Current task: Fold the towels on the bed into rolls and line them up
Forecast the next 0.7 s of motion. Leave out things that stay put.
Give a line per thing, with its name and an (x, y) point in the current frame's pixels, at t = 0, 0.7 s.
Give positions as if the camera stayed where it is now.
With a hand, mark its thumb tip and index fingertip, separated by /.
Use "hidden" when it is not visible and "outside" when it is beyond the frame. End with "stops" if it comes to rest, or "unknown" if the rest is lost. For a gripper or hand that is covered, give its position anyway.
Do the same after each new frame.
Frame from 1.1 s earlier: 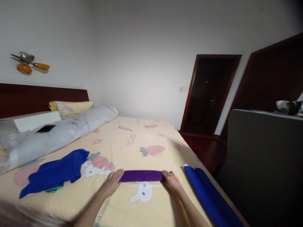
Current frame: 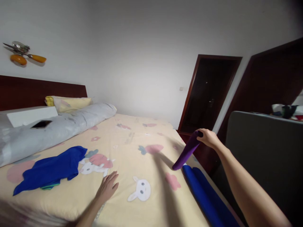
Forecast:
right hand: (198, 136)/(195, 133) (193, 139)/(188, 136)

